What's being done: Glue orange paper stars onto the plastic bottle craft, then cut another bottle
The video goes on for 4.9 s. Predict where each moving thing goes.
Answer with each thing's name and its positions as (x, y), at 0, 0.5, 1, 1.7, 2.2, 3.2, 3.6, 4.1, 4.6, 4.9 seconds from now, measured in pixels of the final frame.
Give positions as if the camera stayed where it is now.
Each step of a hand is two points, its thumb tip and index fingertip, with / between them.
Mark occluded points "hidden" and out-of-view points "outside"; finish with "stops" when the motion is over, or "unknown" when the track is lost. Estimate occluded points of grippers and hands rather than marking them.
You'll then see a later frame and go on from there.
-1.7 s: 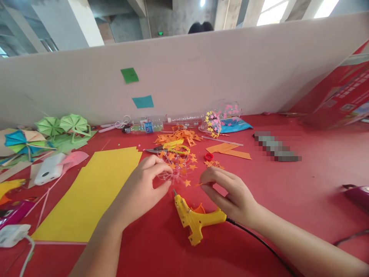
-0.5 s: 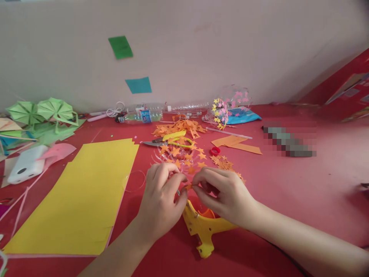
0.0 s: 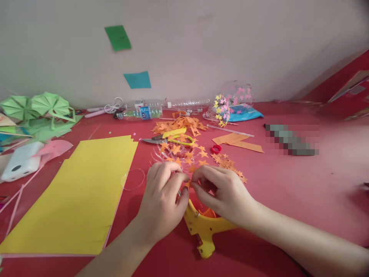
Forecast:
fringed plastic bottle craft with orange stars: (180, 162) (180, 162) (180, 162) (180, 162) (180, 162) (180, 161) (181, 160) (184, 157) (186, 154) (190, 157)
left hand: (180, 182)/(188, 181) (181, 182)/(188, 181) (182, 186)/(189, 179) (182, 180)/(186, 181) (181, 179)/(183, 179) (161, 159)/(152, 160) (167, 164)/(157, 164) (164, 159)/(155, 162) (154, 155)/(149, 157) (157, 158)/(150, 159)
right hand: (198, 183)/(197, 188) (197, 183)/(197, 187) (195, 182)/(197, 186) (195, 181)/(195, 184) (197, 180)/(195, 183) (207, 160)/(208, 156) (203, 152)/(201, 146) (202, 148)/(202, 143) (208, 141)/(206, 136) (224, 138)/(219, 136)

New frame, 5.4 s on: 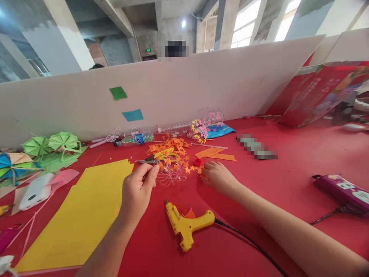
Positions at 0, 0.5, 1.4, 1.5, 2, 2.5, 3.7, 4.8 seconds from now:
yellow hot glue gun: (184, 225) (184, 225) (184, 225) (184, 225) (184, 225) (183, 227) (206, 192) (201, 193)
small orange paper star: hidden hidden (189, 196) (186, 195) (188, 198) (163, 183) (169, 181) (168, 181)
left hand: (157, 169)/(153, 183) (170, 185)/(167, 190) (190, 195)/(189, 205) (190, 196)/(188, 206) (187, 199)/(186, 206) (160, 181)/(161, 190) (168, 184)/(168, 192) (167, 182)/(168, 188)
right hand: (203, 177)/(204, 179) (206, 171)/(204, 174) (195, 200)/(190, 200) (194, 202)/(188, 201) (193, 197)/(195, 203) (199, 231)/(192, 226) (196, 199)/(201, 204) (192, 202)/(198, 207)

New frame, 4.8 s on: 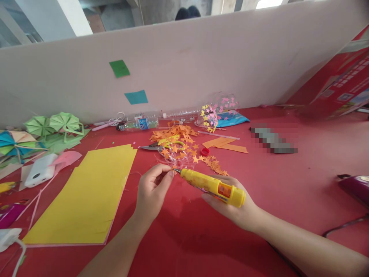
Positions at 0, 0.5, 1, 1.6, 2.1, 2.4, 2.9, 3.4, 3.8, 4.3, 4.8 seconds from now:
yellow hot glue gun: (210, 185) (210, 185) (210, 185) (209, 186) (190, 210) (193, 211) stops
small orange paper star: (174, 170) (174, 170) (174, 170) (172, 168) (180, 177) (190, 188) (192, 193) (201, 171) (202, 172) (197, 170) (195, 170)
left hand: (173, 171)/(174, 177) (172, 172)/(173, 178) (173, 172)/(173, 178) (167, 171)/(170, 177) (178, 177)/(178, 184) (186, 188)/(184, 195) (190, 189)/(187, 199) (191, 172)/(191, 167) (189, 170)/(190, 164) (190, 171)/(194, 169) (189, 171)/(193, 169)
right hand: (200, 194)/(206, 199) (202, 194)/(215, 200) (202, 194)/(213, 200) (202, 195)/(211, 200) (203, 213)/(190, 204) (201, 189)/(195, 189) (200, 190)/(196, 194) (207, 169)/(204, 174) (206, 171)/(204, 175) (202, 171)/(202, 173) (198, 170)/(201, 172)

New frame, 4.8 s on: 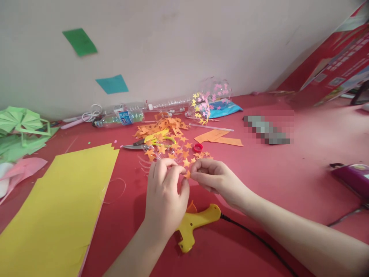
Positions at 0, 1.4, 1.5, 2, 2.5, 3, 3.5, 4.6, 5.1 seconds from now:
yellow hot glue gun: (189, 223) (189, 223) (189, 223) (189, 223) (189, 223) (189, 223) (189, 223) (189, 223) (181, 222)
small orange paper star: hidden hidden hidden hidden hidden hidden hidden (183, 198) (145, 174)
left hand: (180, 176)/(185, 173) (180, 177)/(184, 176) (180, 177)/(183, 176) (173, 174)/(178, 172) (136, 157)/(139, 161) (134, 155)/(127, 150) (130, 163)/(124, 159) (180, 201)/(179, 214) (139, 180)/(141, 185)
right hand: (191, 175)/(194, 177) (189, 176)/(191, 179) (190, 176)/(191, 179) (194, 182)/(183, 178) (207, 167)/(199, 165) (204, 159)/(201, 158) (202, 159)/(199, 160) (194, 197)/(185, 196) (202, 226)/(189, 218)

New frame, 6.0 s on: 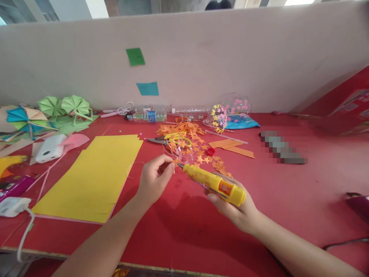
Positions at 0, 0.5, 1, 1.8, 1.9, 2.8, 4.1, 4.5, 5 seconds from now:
yellow hot glue gun: (212, 183) (211, 180) (211, 180) (211, 180) (211, 180) (190, 202) stops
small orange paper star: (175, 162) (175, 163) (175, 162) (176, 163) (176, 163) (180, 166) (199, 158) (197, 162) (206, 148)
left hand: (173, 164)/(173, 170) (174, 165)/(174, 171) (174, 165)/(174, 171) (174, 165)/(174, 171) (174, 164)/(174, 171) (178, 166)/(177, 175) (187, 167)/(192, 160) (166, 160)/(167, 158) (160, 153)/(159, 149)
right hand: (207, 193)/(206, 196) (206, 190)/(211, 196) (206, 190)/(212, 197) (206, 191)/(215, 198) (206, 191)/(215, 198) (207, 213)/(192, 201) (206, 157)/(202, 162) (204, 160)/(200, 164) (211, 148)/(211, 151)

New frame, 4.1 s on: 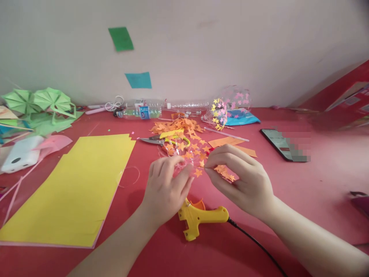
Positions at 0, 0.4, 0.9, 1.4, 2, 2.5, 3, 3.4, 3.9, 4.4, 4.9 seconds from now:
small orange paper star: (204, 168) (200, 171) (209, 152) (201, 163) (194, 168) (191, 176) (192, 178) (192, 178) hidden hidden hidden
left hand: (187, 174)/(193, 166) (162, 167)/(163, 166) (155, 157)/(153, 152) (181, 175)/(182, 166) (187, 172)/(186, 165) (183, 174)/(189, 172) stops
right hand: (211, 166)/(207, 173) (209, 169)/(204, 174) (215, 152)/(215, 156) (210, 161)/(209, 168) (201, 167)/(200, 173) (197, 176)/(195, 181) (198, 179)/(196, 182) (196, 179)/(195, 181) (197, 178)/(192, 178) (197, 177)/(191, 178) (194, 175)/(192, 176)

